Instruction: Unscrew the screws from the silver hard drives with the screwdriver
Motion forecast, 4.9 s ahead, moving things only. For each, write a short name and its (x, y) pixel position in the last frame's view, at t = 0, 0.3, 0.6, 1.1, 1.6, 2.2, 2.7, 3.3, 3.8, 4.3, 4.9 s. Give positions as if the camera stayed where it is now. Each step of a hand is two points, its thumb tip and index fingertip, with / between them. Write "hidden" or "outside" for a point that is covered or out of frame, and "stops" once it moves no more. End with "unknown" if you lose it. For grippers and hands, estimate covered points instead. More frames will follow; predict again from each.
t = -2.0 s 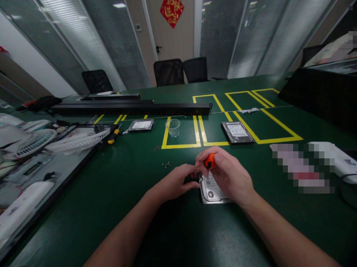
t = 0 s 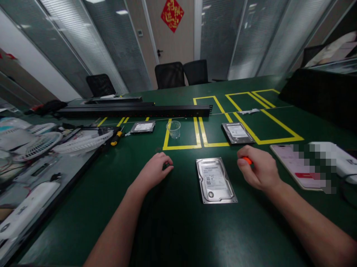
orange and black screwdriver: (247, 160) (252, 156) (252, 154) (239, 157) (237, 167) (235, 173) (233, 174) (235, 175) (236, 174) (237, 175) (262, 154)
left hand: (172, 167)/(172, 166) (171, 165)/(170, 167) (178, 163)/(179, 165) (226, 175)/(231, 175) (224, 175)/(229, 175) (216, 168)/(221, 167) (184, 159)/(185, 155) (185, 160)/(186, 156) (185, 160)/(186, 157) (184, 160)/(186, 156) (193, 177)/(196, 163)
right hand: (238, 158)/(239, 161) (242, 155)/(242, 159) (242, 152)/(243, 157) (229, 156)/(234, 161) (232, 170)/(236, 173) (230, 178)/(231, 182) (231, 179)/(227, 181) (229, 177)/(225, 181) (230, 177)/(224, 179) (232, 178)/(226, 181) (264, 149)/(248, 153)

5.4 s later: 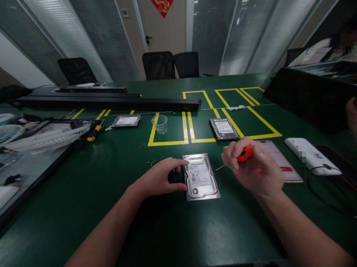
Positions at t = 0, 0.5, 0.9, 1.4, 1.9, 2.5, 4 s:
orange and black screwdriver: (243, 154) (237, 156) (239, 156) (233, 154) (229, 155) (231, 152) (229, 158)
right hand: (252, 145)/(239, 158) (245, 148)/(233, 160) (248, 147)/(235, 160) (243, 145)/(224, 150) (237, 149)/(227, 153) (241, 144)/(226, 144) (235, 151)/(230, 153)

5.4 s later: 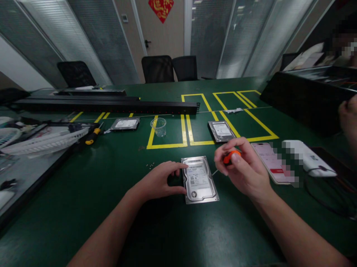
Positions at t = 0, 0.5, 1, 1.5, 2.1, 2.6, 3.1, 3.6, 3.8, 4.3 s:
orange and black screwdriver: (231, 157) (231, 157) (231, 158) (231, 158) (227, 156) (224, 148) (221, 146) (224, 147) stops
silver hard drive: (199, 179) (199, 179) (199, 179) (199, 179) (199, 177) (198, 171) stops
left hand: (186, 193)/(189, 169) (186, 194)/(189, 169) (186, 194)/(189, 169) (187, 210)/(192, 166) (189, 209)/(194, 165) (189, 198)/(192, 159) (189, 197)/(191, 160) (184, 198)/(185, 157) (158, 160)/(157, 157) (145, 166)/(145, 165)
right hand: (231, 155)/(229, 151) (234, 153)/(227, 152) (239, 150)/(227, 148) (232, 155)/(228, 153) (234, 151)/(224, 151) (220, 142)/(222, 144) (223, 138)/(221, 140) (228, 140)/(225, 141) (232, 137)/(220, 143) (234, 138)/(224, 142)

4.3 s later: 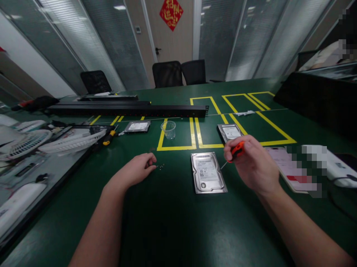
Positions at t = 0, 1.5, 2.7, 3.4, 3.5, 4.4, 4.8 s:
orange and black screwdriver: (237, 151) (235, 154) (242, 150) (240, 151) (240, 152) (245, 155) (218, 170)
left hand: (155, 166)/(154, 166) (193, 178)/(195, 182) (196, 193)/(198, 194) (196, 194)/(198, 194) (196, 194)/(198, 194) (197, 200)/(201, 188) (196, 197)/(201, 186)
right hand: (245, 142)/(234, 146) (238, 147)/(237, 148) (248, 143)/(243, 146) (247, 145)/(241, 148) (246, 145)/(240, 148) (255, 146)/(245, 150) (228, 163)/(213, 168)

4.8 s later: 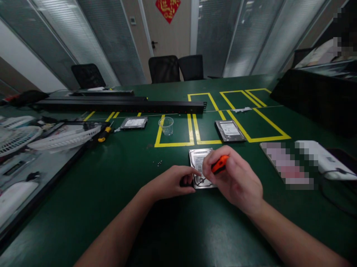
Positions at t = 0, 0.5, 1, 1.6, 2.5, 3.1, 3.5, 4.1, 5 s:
orange and black screwdriver: (219, 165) (211, 167) (211, 168) (210, 168) (209, 167) (206, 169) (207, 169) (206, 173) (206, 173)
left hand: (195, 192)/(200, 182) (196, 193)/(201, 183) (196, 193)/(200, 184) (195, 192)/(199, 185) (195, 192)/(198, 186) (196, 192)/(196, 188) stops
right hand: (229, 158)/(214, 163) (218, 162)/(206, 169) (217, 163)/(205, 170) (216, 163)/(204, 170) (216, 162)/(201, 168) (214, 164)/(198, 163) (212, 166)/(202, 164) (212, 166)/(199, 173) (212, 168)/(199, 171)

